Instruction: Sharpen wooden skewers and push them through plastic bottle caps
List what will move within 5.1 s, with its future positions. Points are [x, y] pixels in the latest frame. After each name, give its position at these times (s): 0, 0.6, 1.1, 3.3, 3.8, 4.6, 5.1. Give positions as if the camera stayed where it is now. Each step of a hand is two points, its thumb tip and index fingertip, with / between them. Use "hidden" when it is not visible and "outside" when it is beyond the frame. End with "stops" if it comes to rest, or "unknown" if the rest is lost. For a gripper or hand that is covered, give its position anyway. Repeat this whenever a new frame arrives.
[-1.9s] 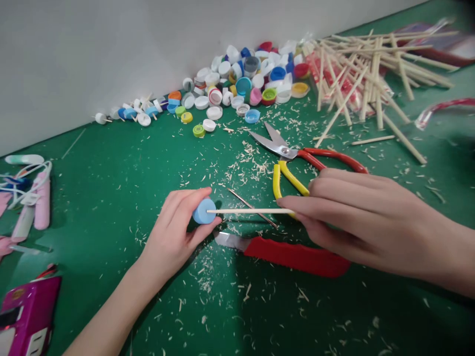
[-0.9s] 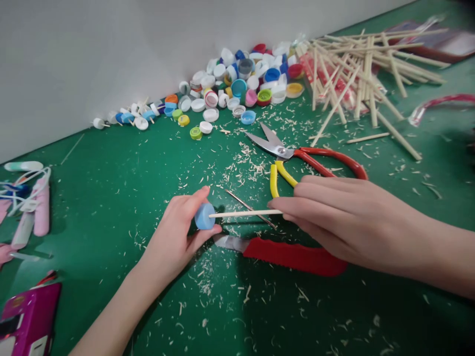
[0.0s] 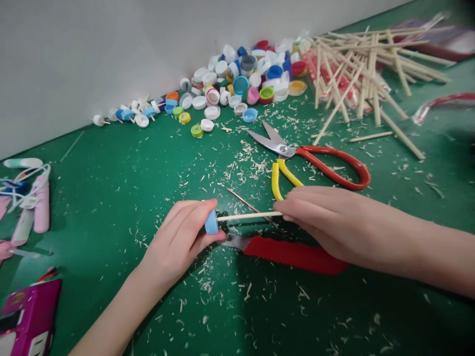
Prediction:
light blue bottle cap: [212, 222] [245, 218] [290, 193] [310, 180] [312, 180] [298, 186] [302, 181]
wooden skewer: [251, 216] [281, 221] [301, 190] [307, 174] [307, 170] [302, 175] [306, 172]
left hand: [217, 229]/[220, 201] [280, 217]/[250, 204] [321, 187]/[302, 150] [328, 177]/[298, 174] [334, 176]/[303, 169] [309, 186]/[294, 179] [312, 184]/[293, 159]

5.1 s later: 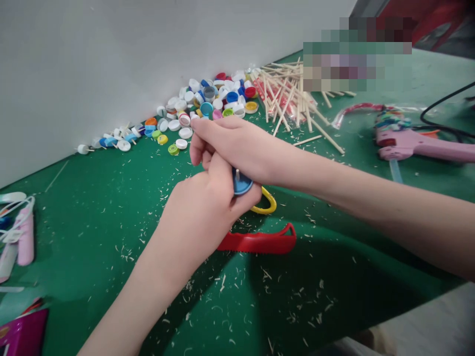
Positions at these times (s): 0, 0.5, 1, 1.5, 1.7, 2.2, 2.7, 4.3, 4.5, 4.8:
light blue bottle cap: [241, 182] [238, 188] [228, 183] [213, 170] [212, 168] hidden hidden hidden hidden hidden
wooden skewer: [237, 175] [236, 175] [225, 176] [203, 182] [206, 187] [211, 131] [189, 143] [193, 160] [186, 161] [186, 161]
left hand: [246, 183]/[234, 167] [244, 186]/[233, 182] [245, 183]/[232, 173] [209, 171]/[215, 154] [211, 175]/[219, 161] [218, 180]/[220, 166] [210, 177]/[212, 183] [205, 182]/[213, 170] [204, 182]/[210, 172] [204, 183]/[210, 176]
right hand: [194, 123]/[200, 164] [204, 145]/[211, 171] [199, 136]/[208, 163] [201, 139]/[213, 150] [206, 141]/[203, 143] [210, 154]/[194, 165] [202, 164]/[186, 176] [188, 166]/[177, 171] [182, 170]/[177, 178] [182, 172]/[176, 179]

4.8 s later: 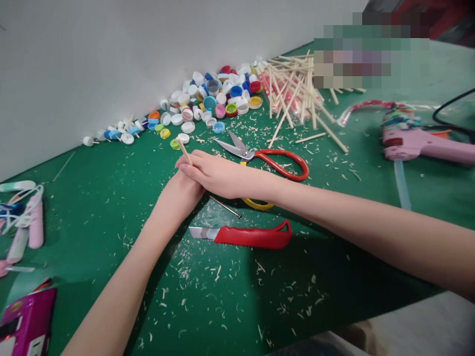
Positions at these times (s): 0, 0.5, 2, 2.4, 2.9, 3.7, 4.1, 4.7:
light blue bottle cap: hidden hidden hidden hidden hidden [187, 169] [198, 173] [287, 170]
wooden skewer: [186, 155] [188, 156] [185, 153] [186, 155] [185, 158] [170, 161] [181, 169] [262, 174]
left hand: [204, 177]/[211, 171] [204, 179]/[210, 172] [206, 178]/[214, 170] [205, 179]/[214, 169] [206, 179]/[216, 170] [183, 159]/[190, 148] [191, 157]/[199, 154] [248, 197]/[243, 175]
right hand: [182, 166]/[176, 172] [185, 167]/[176, 167] [185, 172]/[183, 172] [189, 170]/[182, 167] [189, 171]/[182, 164] [196, 176]/[197, 152] [217, 178]/[210, 166] [342, 166]/[312, 174]

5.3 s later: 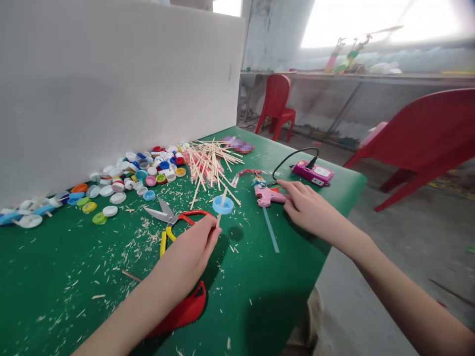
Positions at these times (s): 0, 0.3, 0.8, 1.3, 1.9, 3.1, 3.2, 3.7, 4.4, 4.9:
light blue bottle cap: [223, 205] [223, 210] [170, 185] [176, 188] [127, 200] [89, 222] [86, 223] [99, 223] [104, 228] [110, 233]
wooden skewer: [220, 218] [219, 221] [170, 208] [164, 200] [120, 216] [88, 242] [85, 243] [98, 243] [101, 248] [105, 258]
scissors with red and yellow handles: [174, 221] [174, 221] [174, 221] [175, 220] [179, 217] [156, 247] [154, 248] [152, 260] [151, 253] [163, 263]
left hand: [218, 228]/[214, 240] [217, 230]/[214, 241] [176, 212]/[175, 223] [161, 208]/[163, 213] [118, 227]/[126, 233] [86, 249]/[102, 254] [86, 250]/[102, 254] [97, 250]/[111, 256] [106, 252]/[115, 265] [126, 258]/[114, 282]
right hand: [286, 196]/[277, 181] [276, 198]/[274, 184] [210, 243]/[202, 228] [180, 244]/[191, 222] [193, 232]/[195, 216] [179, 240]/[176, 239] [179, 241]/[175, 241] [181, 248]/[174, 248] [173, 240]/[171, 241] [167, 280]/[184, 256]

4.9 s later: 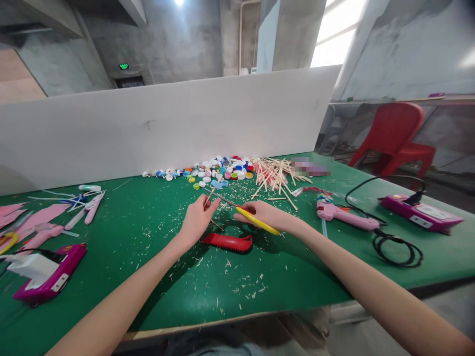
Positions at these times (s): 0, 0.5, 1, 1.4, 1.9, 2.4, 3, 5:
light blue bottle cap: [216, 184] [223, 184] [226, 186] [227, 189] [226, 190] [228, 189] [222, 186] [231, 179]
wooden skewer: [210, 195] [215, 194] [218, 195] [219, 197] [220, 197] [222, 198] [216, 195] hidden
scissors with red and yellow handles: [237, 208] [235, 208] [234, 209] [236, 209] [238, 210] [239, 210] [237, 208] [235, 191]
left hand: [219, 199]/[208, 210] [214, 200]/[207, 204] [216, 202]/[208, 206] [215, 205]/[210, 201] [216, 204]/[213, 202] [226, 199]/[215, 214] [215, 198]/[212, 211] [273, 219]/[267, 201]

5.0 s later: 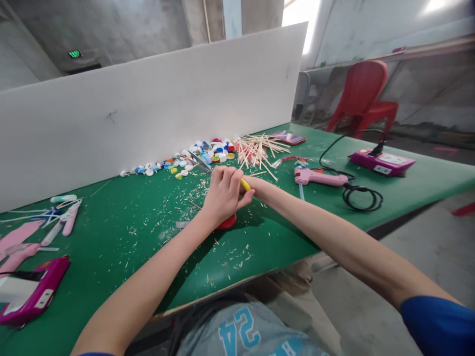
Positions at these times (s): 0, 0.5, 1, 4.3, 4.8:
scissors with red and yellow handles: [212, 171] [211, 171] [225, 173] [217, 174] [214, 174]
left hand: [252, 191]/[244, 175] [251, 191]/[243, 176] [228, 181]/[227, 165] [258, 187]/[251, 183] [252, 188]/[247, 185]

